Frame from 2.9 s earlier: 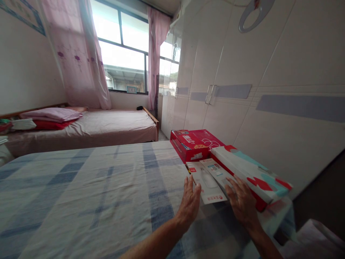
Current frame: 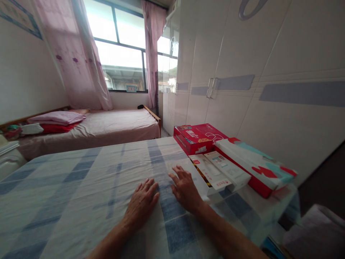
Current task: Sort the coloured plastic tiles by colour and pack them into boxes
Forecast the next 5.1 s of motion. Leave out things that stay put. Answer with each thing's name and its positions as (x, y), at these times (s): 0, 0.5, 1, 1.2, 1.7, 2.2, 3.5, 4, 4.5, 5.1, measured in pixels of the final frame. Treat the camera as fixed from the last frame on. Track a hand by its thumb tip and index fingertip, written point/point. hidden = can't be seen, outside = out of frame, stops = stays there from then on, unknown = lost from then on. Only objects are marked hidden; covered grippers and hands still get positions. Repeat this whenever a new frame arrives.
white lid with light bulb picture: (209, 171) (209, 170) (200, 172) (196, 170) (190, 171) (186, 173) (186, 173) (186, 173) (171, 175) (170, 176)
small white box: (209, 178) (209, 178) (209, 178) (209, 178) (209, 178) (206, 173) (122, 185) (31, 207) outside (28, 194)
bunch of yellow tiles: hidden hidden hidden (210, 174) (210, 174) (204, 172) (139, 173) (59, 196) (48, 218) (51, 217)
left hand: (157, 194)/(159, 185) (157, 194)/(159, 185) (157, 194)/(159, 185) (157, 194)/(159, 185) (157, 195)/(159, 185) (157, 195)/(159, 185) (128, 181)/(151, 175) (29, 198)/(59, 189) (20, 203)/(26, 208) (36, 197)/(16, 184)
right hand: (173, 185)/(168, 175) (209, 184)/(210, 172) (211, 191)/(202, 179) (205, 190)/(197, 181) (200, 189)/(190, 185) (210, 190)/(209, 189) (145, 194)/(146, 192) (138, 184)/(136, 174) (160, 180)/(163, 171) (161, 182)/(167, 171)

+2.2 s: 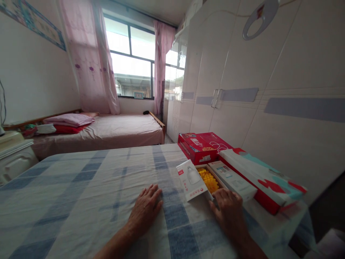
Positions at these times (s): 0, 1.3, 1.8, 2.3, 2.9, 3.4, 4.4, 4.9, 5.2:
white lid with light bulb picture: (191, 180) (191, 180) (191, 180) (174, 182) (173, 184) (181, 173) (145, 181) (58, 159) (59, 159)
small white box: (210, 182) (134, 186) (53, 200) (22, 220) (49, 189) (102, 188) (124, 194) (57, 167) (58, 168)
bunch of yellow tiles: (209, 181) (145, 177) (71, 194) (58, 216) (61, 214) stops
left hand: (161, 201)/(162, 191) (136, 184)/(157, 180) (48, 193)/(71, 188) (39, 197)/(41, 203) (53, 193)/(36, 180) (90, 184)/(106, 181) (126, 196)/(128, 184) (46, 166)/(44, 168) unknown
right hand: (214, 200)/(213, 199) (151, 199)/(152, 196) (143, 188)/(142, 178) (164, 186)/(167, 177) (164, 189)/(171, 177) (179, 169)/(177, 166) (145, 176)/(147, 172) unknown

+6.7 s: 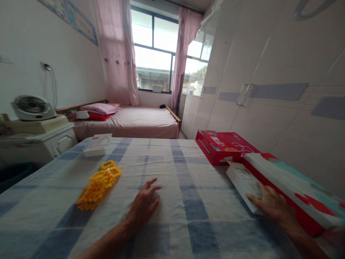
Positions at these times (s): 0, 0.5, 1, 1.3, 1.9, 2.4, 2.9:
white printed cardboard lid: (245, 184) (149, 172) (141, 160) (155, 171) (157, 172) (155, 175) (154, 177)
small white box: (241, 191) (108, 199) (78, 182) (33, 187) (74, 176) (74, 173) (37, 172)
bunch of purple tiles: hidden hidden (99, 179) (53, 184) (101, 168) (97, 173) (97, 173)
left hand: (156, 197)/(162, 190) (152, 178)/(167, 172) (79, 173)/(102, 171) (33, 176)/(51, 176) (89, 164)/(89, 166) (78, 170)/(73, 157) (32, 172)/(42, 165)
right hand: (248, 189)/(257, 183) (169, 188)/(175, 167) (162, 168)/(160, 174) (171, 174)/(169, 180) (171, 177)/(168, 183) (171, 179)/(166, 182) (169, 180)/(166, 185)

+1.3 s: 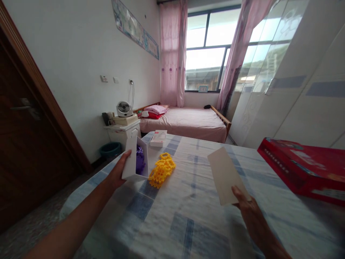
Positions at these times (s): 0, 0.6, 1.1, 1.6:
white printed cardboard lid: (227, 176) (227, 178) (228, 182) (225, 183)
small white box: (136, 160) (155, 160) (154, 157) (137, 151)
bunch of purple tiles: (141, 161) (165, 158) (163, 161) (163, 161)
left hand: (133, 153)/(139, 155) (159, 153)/(157, 154) (154, 156)/(149, 145) (134, 150)/(136, 147)

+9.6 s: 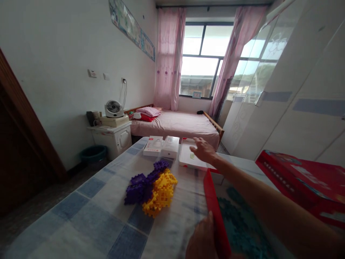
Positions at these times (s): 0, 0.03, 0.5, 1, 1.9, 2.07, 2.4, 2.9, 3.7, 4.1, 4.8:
red shoebox base: (237, 216) (238, 217) (267, 251) (216, 172) (178, 159) (176, 157) (175, 156) (221, 146) (187, 148) (169, 144) (207, 146)
bunch of teal tiles: (244, 223) (245, 224) (252, 238) (214, 176) (171, 184) (171, 193) (172, 197) stops
left hand: outside/(214, 214) outside/(214, 214) (223, 240)/(215, 207) (145, 179)/(142, 171) (146, 180)/(147, 173) (147, 182)/(148, 175) (147, 181)/(146, 174) stops
right hand: (192, 148)/(193, 140) (199, 149)/(200, 141) (284, 223)/(257, 219) (222, 159)/(226, 145) (173, 163)/(174, 139) (171, 163)/(172, 138) (174, 164)/(174, 137) (233, 142)/(241, 133) (195, 158)/(201, 134) (178, 160)/(181, 135) (221, 141)/(219, 140)

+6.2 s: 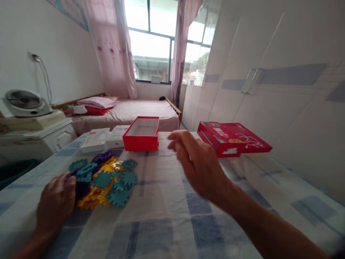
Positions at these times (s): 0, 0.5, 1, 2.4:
red printed carton: (218, 140) (220, 140) (222, 141) (198, 155)

